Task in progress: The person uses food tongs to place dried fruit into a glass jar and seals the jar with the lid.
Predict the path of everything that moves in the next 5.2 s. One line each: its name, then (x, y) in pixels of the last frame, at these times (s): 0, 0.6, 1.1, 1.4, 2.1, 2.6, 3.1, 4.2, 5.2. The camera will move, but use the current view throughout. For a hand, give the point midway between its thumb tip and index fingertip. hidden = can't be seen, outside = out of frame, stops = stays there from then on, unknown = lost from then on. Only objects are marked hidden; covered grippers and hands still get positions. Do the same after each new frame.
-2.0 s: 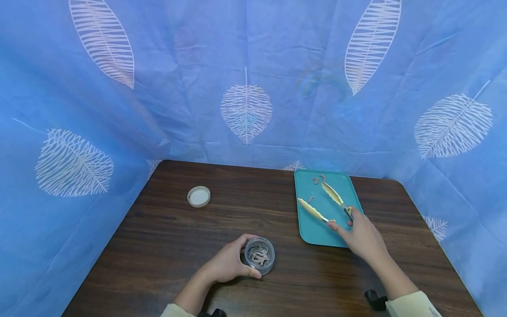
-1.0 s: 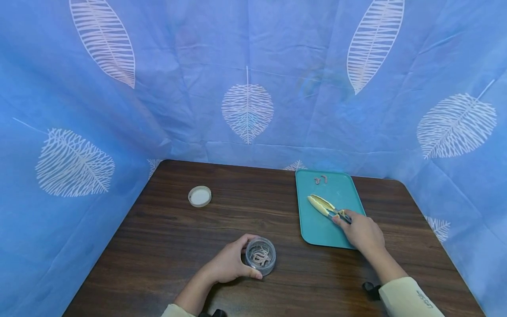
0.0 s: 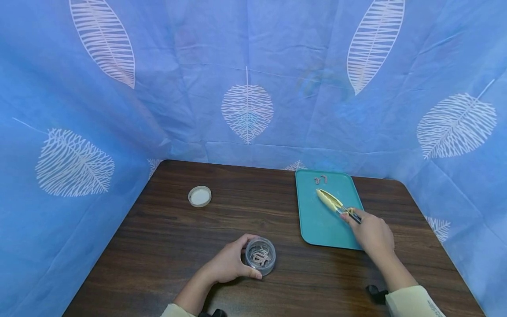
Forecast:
yellow-tipped food tongs: (341, 210) (321, 228) (306, 246) (299, 256) (293, 261) (304, 250) (332, 220) (341, 193) (340, 193)
right hand: (352, 212) (332, 232) (322, 255) (312, 264) (306, 266) (317, 254) (345, 226) (352, 199) (349, 201)

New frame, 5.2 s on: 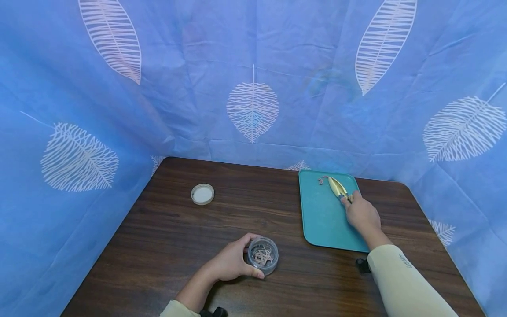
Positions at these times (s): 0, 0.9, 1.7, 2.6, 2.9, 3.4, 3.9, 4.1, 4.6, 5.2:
yellow-tipped food tongs: (344, 194) (344, 204) (318, 221) (299, 255) (299, 266) (302, 272) (308, 266) (315, 256) (333, 229) (345, 202)
pinkish dried fruit strip: (326, 177) (326, 180) (292, 192) (265, 226) (264, 238) hidden hidden hidden hidden hidden
right hand: (353, 202) (354, 213) (331, 234) (315, 270) (315, 281) (314, 286) (318, 274) (326, 261) (342, 238) (357, 206)

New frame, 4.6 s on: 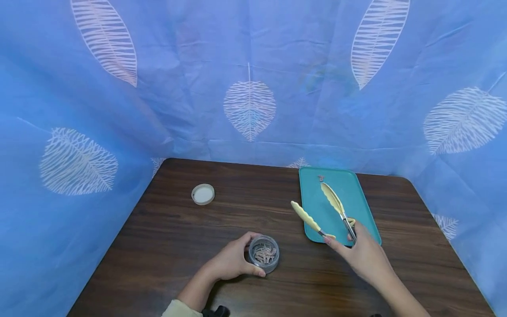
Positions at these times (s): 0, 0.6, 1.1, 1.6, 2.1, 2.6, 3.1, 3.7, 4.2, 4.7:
yellow-tipped food tongs: (333, 225) (344, 198) (339, 194) (335, 192) (335, 192) (338, 196) (332, 209) (310, 231) (299, 253) (297, 268)
curled dried fruit piece: (321, 178) (321, 178) (321, 178) (319, 178) (318, 177) (318, 180) (310, 191) (282, 205) (267, 229) (264, 243)
right hand: (342, 235) (357, 202) (350, 195) (345, 202) (345, 203) (347, 206) (343, 220) (321, 238) (311, 262) (310, 278)

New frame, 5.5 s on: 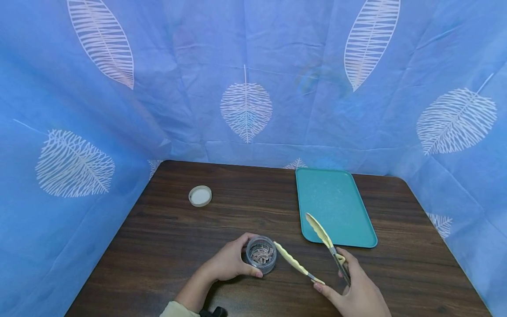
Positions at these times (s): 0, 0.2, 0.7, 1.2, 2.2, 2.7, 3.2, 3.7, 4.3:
yellow-tipped food tongs: (322, 263) (338, 255) (400, 252) (433, 267) (429, 273) stops
right hand: (332, 265) (351, 262) (411, 261) (443, 285) unknown

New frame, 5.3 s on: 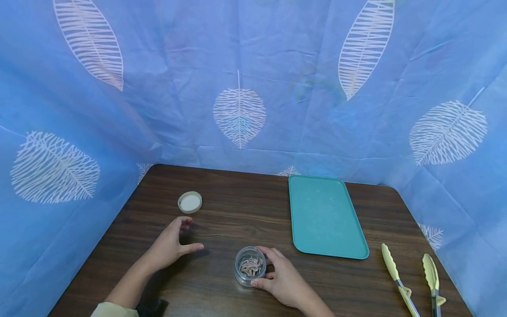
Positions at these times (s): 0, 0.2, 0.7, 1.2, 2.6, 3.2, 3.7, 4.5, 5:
cream round jar lid: (189, 202) (189, 202) (189, 202) (190, 202) (186, 214) (207, 243) (217, 260) (220, 263) (230, 258)
left hand: (203, 231) (194, 220) (189, 206) (193, 200) (192, 213) (214, 241) (225, 256) (230, 255) (242, 253)

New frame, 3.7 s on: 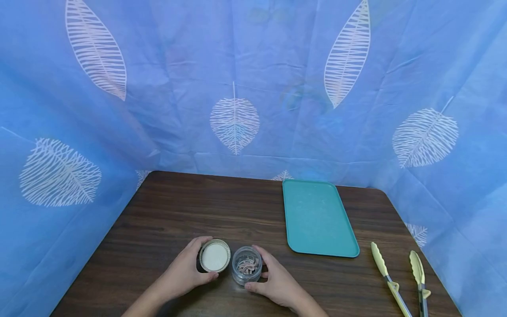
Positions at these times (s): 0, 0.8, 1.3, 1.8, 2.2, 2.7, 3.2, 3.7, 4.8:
small glass jar: (246, 266) (249, 269) (254, 260) (259, 259) (260, 261) (261, 263) (262, 263) (262, 265) (261, 268)
cream round jar lid: (215, 256) (219, 257) (228, 252) (239, 251) (242, 254) (244, 258) (246, 259) stops
left hand: (222, 256) (227, 253) (238, 250) (248, 248) (251, 252) (252, 257) (252, 263) (253, 267) (255, 262)

